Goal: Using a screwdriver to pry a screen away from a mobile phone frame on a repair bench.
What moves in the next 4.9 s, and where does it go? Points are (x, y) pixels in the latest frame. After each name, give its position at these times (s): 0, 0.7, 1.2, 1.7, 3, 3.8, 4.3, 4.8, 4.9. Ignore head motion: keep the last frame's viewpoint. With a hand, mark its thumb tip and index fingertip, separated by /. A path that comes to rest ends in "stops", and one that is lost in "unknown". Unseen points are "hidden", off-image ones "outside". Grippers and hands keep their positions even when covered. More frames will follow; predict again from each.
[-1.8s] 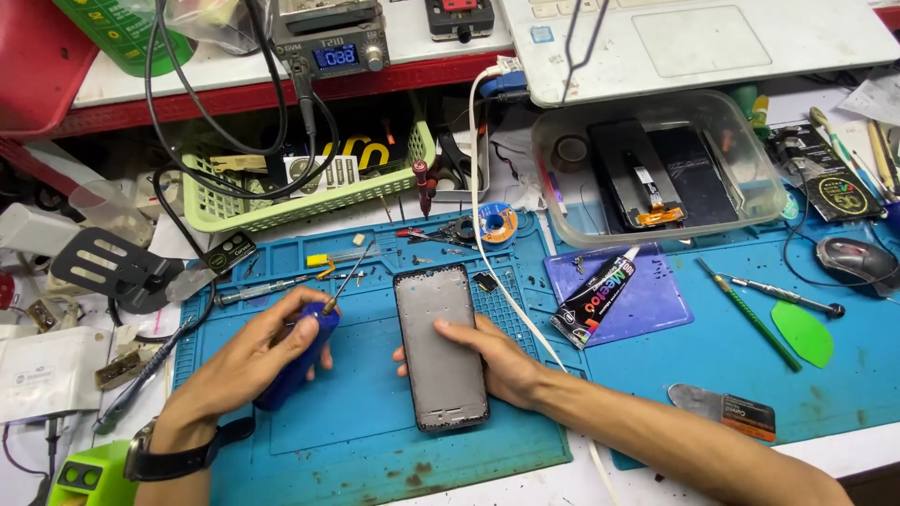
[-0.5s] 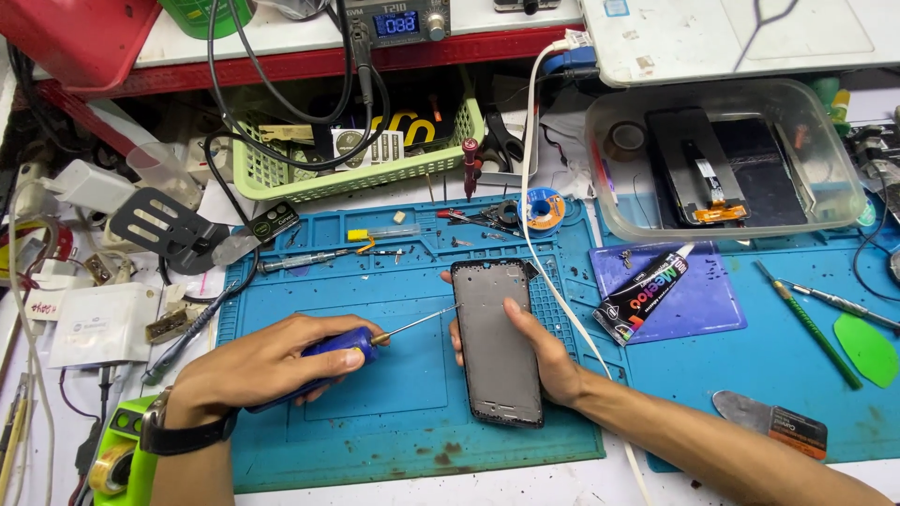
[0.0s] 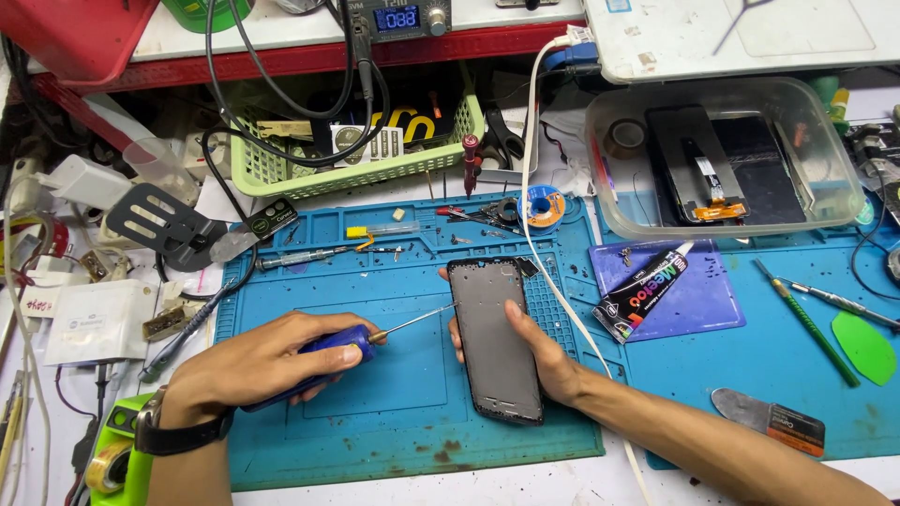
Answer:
blue-handled electric screwdriver: (325, 356) (320, 354) (310, 353) (308, 354) (299, 349) (283, 359) (286, 362) (282, 356) (279, 357)
mobile phone frame: (495, 339) (495, 337) (493, 341) (493, 341) (501, 340) (516, 350) (514, 356) stops
left hand: (352, 351)/(376, 357) (347, 347)/(376, 349) (344, 346)/(374, 335) (344, 348)/(375, 332) (337, 344)/(364, 332) (322, 368)/(350, 350) (323, 372)/(350, 353) (315, 367)/(351, 342) (312, 368)/(349, 348)
right hand: (511, 288)/(444, 325) (525, 287)/(446, 325) (522, 302)/(443, 296) (516, 305)/(443, 301) (508, 285)/(430, 302) (501, 290)/(427, 346) (494, 299)/(426, 359) stops

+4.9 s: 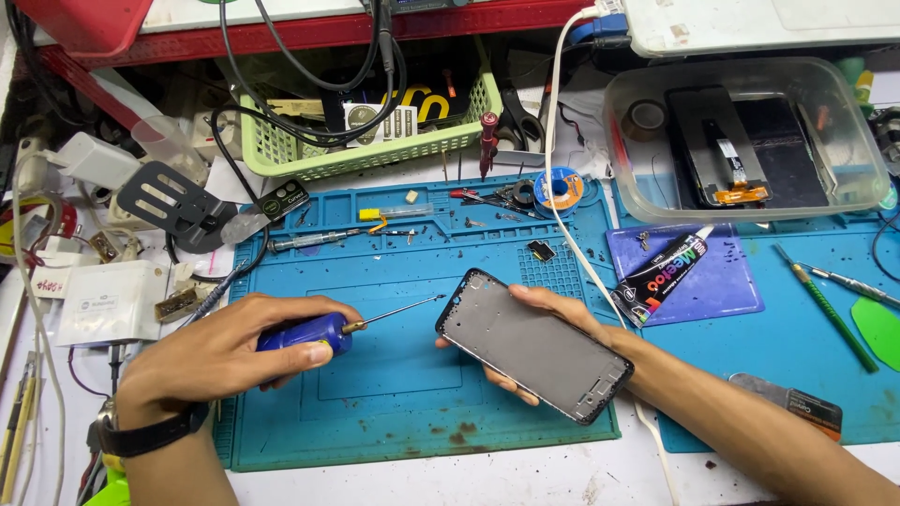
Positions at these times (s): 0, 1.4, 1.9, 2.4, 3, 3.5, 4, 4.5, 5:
blue-handled electric screwdriver: (297, 339) (320, 329) (333, 331) (333, 351) (330, 351) (325, 350) stops
mobile phone frame: (534, 344) (532, 337) (502, 331) (525, 348) (530, 361) (532, 363) (532, 362) stops
left hand: (331, 350)/(365, 331) (350, 310)/(370, 316) (369, 313)/(381, 319) (362, 342)/(368, 359) (355, 348)/(367, 364) (363, 350)/(382, 350) (361, 353)/(376, 353) stops
right hand: (515, 286)/(444, 348) (516, 274)/(451, 328) (492, 290)/(452, 318) (510, 308)/(459, 339) (513, 301)/(461, 340) (515, 302)/(463, 349) (515, 302)/(464, 356) (514, 298)/(463, 359) (509, 298)/(461, 368)

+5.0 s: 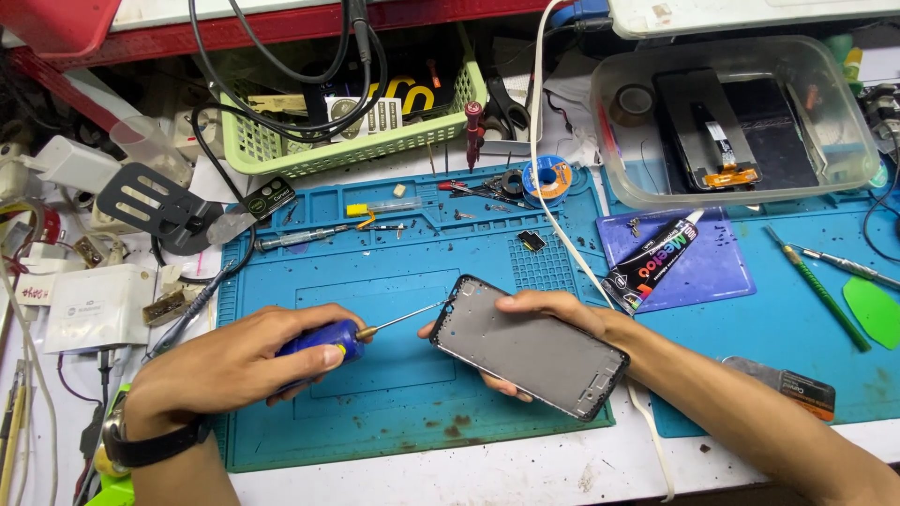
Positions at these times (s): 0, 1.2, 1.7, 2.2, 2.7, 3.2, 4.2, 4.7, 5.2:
blue-handled electric screwdriver: (309, 350) (312, 346) (409, 315) (383, 316) (357, 330) (341, 357) (354, 357) stops
mobile phone frame: (529, 347) (529, 352) (528, 357) (515, 280) (525, 271) (525, 270) (515, 269) stops
left hand: (344, 353)/(367, 347) (349, 348)/(371, 339) (456, 318)/(446, 282) (435, 299)/(424, 274) (396, 310)/(400, 331) (386, 355)/(392, 363) (397, 355)/(407, 354) (398, 350)/(409, 346) (395, 354)/(412, 337)
right hand: (500, 289)/(454, 361) (498, 278)/(457, 366) (503, 275)/(465, 371) (457, 282)/(433, 262) (522, 251)/(465, 236) (535, 238)/(468, 237) (550, 234)/(468, 256) (539, 232)/(462, 268) (543, 228)/(464, 269)

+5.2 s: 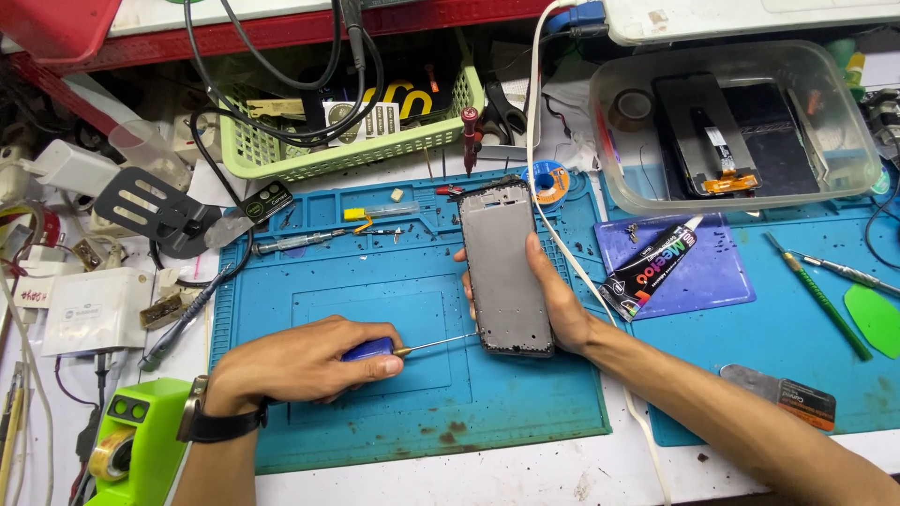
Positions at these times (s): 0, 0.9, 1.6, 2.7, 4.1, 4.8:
blue-handled electric screwdriver: (347, 360) (347, 359) (348, 353) (344, 345) (336, 340) (324, 344)
mobile phone frame: (506, 270) (505, 269) (501, 275) (499, 275) (500, 280) (493, 292)
left hand: (389, 359)/(407, 342) (391, 359)/(405, 354) (388, 351)/(405, 332) (387, 339)/(388, 358) (381, 333)/(382, 353) (372, 327)/(381, 349)
right hand: (537, 234)/(459, 274) (537, 233)/(458, 269) (530, 246)/(455, 277) (524, 246)/(455, 278) (533, 246)/(455, 288) (514, 271)/(444, 304)

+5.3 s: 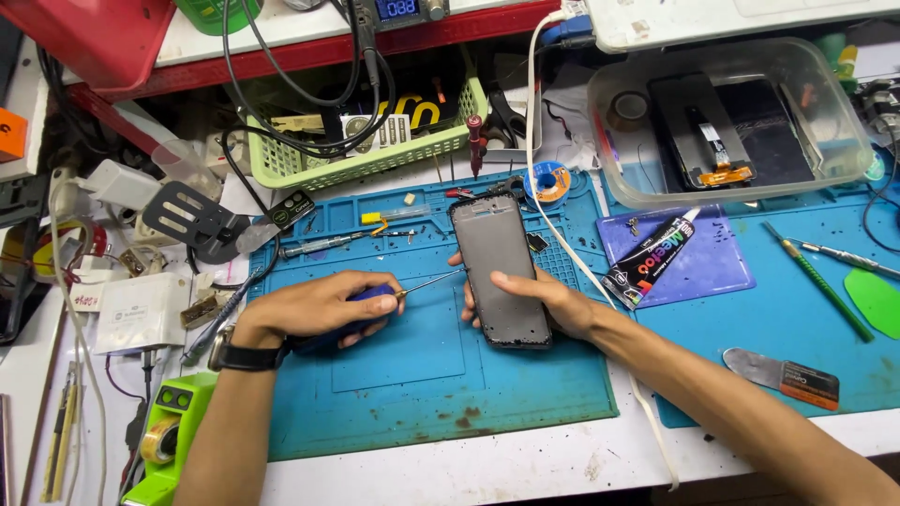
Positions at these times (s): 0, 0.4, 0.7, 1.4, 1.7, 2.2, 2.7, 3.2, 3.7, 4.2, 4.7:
left hand: (397, 298)/(406, 315) (383, 298)/(387, 328) (395, 293)/(409, 322) (389, 287)/(423, 291) (392, 292)/(423, 293) (392, 292)/(421, 281) (391, 287)/(421, 295) (391, 281)/(410, 301) (388, 275)/(408, 299) (387, 273)/(405, 296) (386, 272)/(410, 292)
right hand: (490, 271)/(457, 288) (510, 259)/(459, 282) (517, 233)/(446, 257) (536, 226)/(448, 257) (537, 223)/(452, 272) (526, 219)/(452, 281) (528, 217)/(455, 285) (523, 215)/(461, 295) (517, 220)/(464, 296) stops

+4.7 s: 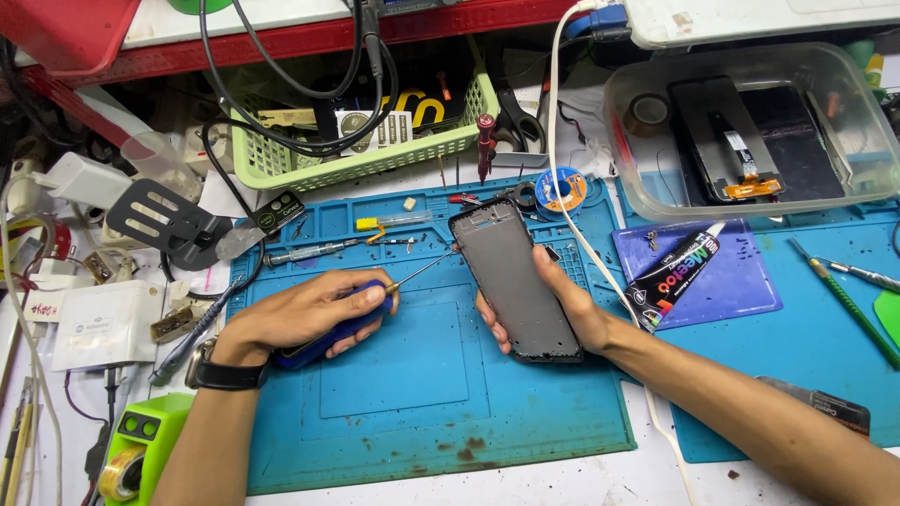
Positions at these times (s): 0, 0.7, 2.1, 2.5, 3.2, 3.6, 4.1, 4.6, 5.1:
mobile phone frame: (515, 280) (516, 281) (522, 279) (524, 279) (532, 281) (539, 283) (546, 284) stops
left hand: (382, 287)/(409, 309) (377, 283)/(412, 296) (380, 283)/(407, 307) (377, 278)/(407, 298) (368, 272)/(395, 308) (373, 280)/(388, 318) (383, 294)/(388, 329) (380, 294)/(394, 326) (380, 292)/(392, 323)
right hand: (534, 236)/(475, 319) (535, 236)/(475, 321) (536, 228)/(478, 317) (542, 228)/(482, 319) (539, 221)/(485, 299) (537, 221)/(484, 297) (529, 216)/(492, 301) (539, 219)/(498, 303) (541, 221)/(502, 306)

